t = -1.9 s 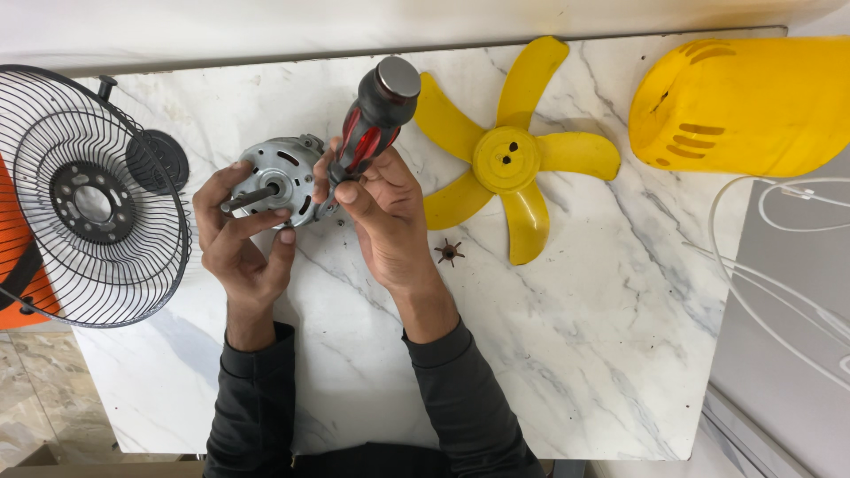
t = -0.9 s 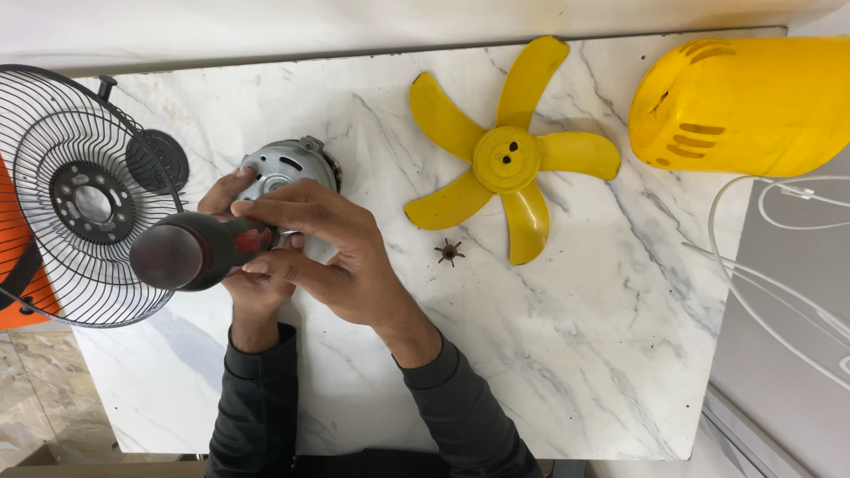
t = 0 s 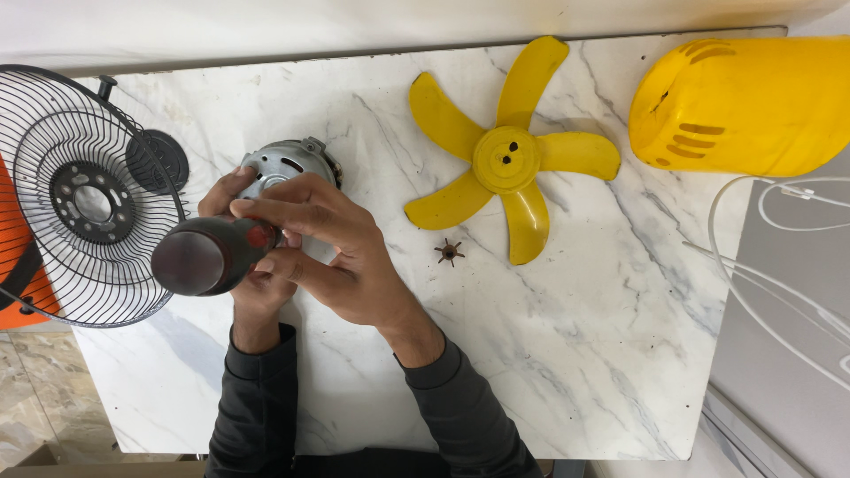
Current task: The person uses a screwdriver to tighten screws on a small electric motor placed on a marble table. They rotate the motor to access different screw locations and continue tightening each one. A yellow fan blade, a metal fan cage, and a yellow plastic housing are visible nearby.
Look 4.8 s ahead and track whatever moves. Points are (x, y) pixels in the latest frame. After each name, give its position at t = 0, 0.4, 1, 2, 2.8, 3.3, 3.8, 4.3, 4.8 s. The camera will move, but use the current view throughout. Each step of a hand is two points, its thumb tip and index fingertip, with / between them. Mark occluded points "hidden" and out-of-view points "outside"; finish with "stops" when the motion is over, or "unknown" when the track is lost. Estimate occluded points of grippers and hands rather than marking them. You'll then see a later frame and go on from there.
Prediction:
red and black screwdriver: (242, 244) (235, 248) (202, 258) (214, 263) (185, 264) (185, 279) (177, 274) (167, 296) (257, 131)
left hand: (292, 220)/(254, 192) (297, 230)/(273, 203) (288, 224)/(259, 192) (297, 222)/(269, 200) (291, 226)/(280, 211) (288, 223)/(286, 223) (291, 237)/(289, 220) (293, 233)/(289, 228) (290, 228)/(283, 228)
right hand: (257, 273)/(249, 218) (255, 277)/(248, 222) (250, 282)/(259, 216) (251, 267)/(233, 226) (250, 256)/(244, 232) (253, 259)/(253, 228) (256, 262)/(251, 240) (252, 272)/(247, 249) (320, 196)/(330, 178)

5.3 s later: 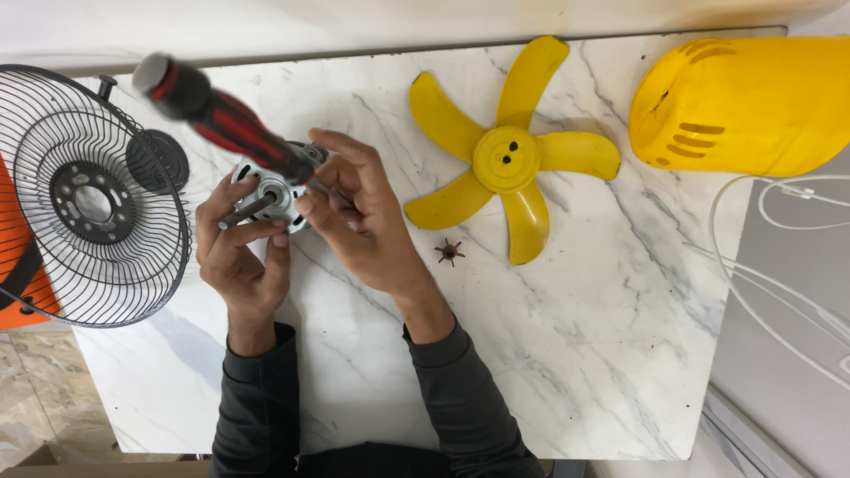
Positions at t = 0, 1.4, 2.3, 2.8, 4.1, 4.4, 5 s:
red and black screwdriver: (242, 131) (346, 137) (336, 135) (333, 136) (319, 136) (313, 137) (308, 136)
left hand: (281, 225)/(280, 225) (260, 220)/(259, 215) (250, 214)/(246, 220) (248, 215)/(254, 216) (244, 213)/(232, 226) (240, 205)/(231, 215) (248, 218)/(231, 232)
right hand: (299, 206)/(314, 142) (292, 189)/(333, 160) (289, 190)/(324, 157) (283, 195)/(326, 157) (282, 191)/(319, 148) (283, 190)/(319, 149) (287, 184)/(319, 156)

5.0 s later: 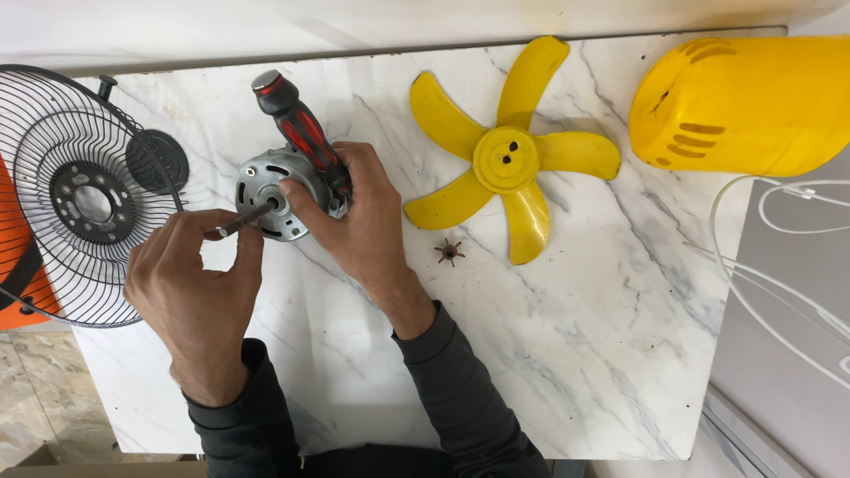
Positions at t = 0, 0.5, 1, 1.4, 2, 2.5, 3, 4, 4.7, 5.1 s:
left hand: (248, 220)/(231, 234) (248, 217)/(237, 221) (248, 229)/(241, 227) (248, 225)/(241, 227) (241, 213)/(226, 210) (252, 214)/(229, 212) (243, 210)/(229, 219) (251, 218)/(237, 209) stops
right hand: (287, 186)/(319, 158) (289, 181)/(320, 158) (293, 180)/(321, 162) (294, 179)/(323, 163) (298, 184)/(330, 172) stops

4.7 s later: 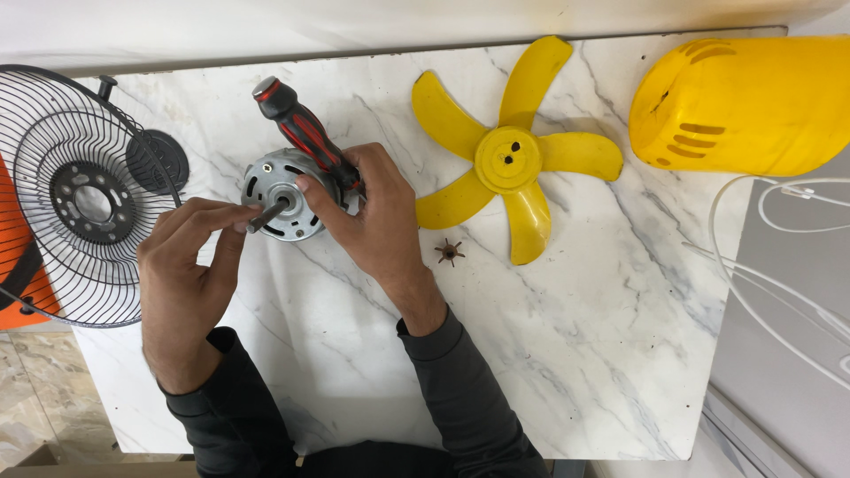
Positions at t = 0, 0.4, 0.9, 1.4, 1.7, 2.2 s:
left hand: (250, 221)/(248, 206) (248, 221)/(245, 208) (243, 204)/(234, 199) (245, 200)/(223, 212) (241, 207)/(232, 202) (247, 194)/(226, 213)

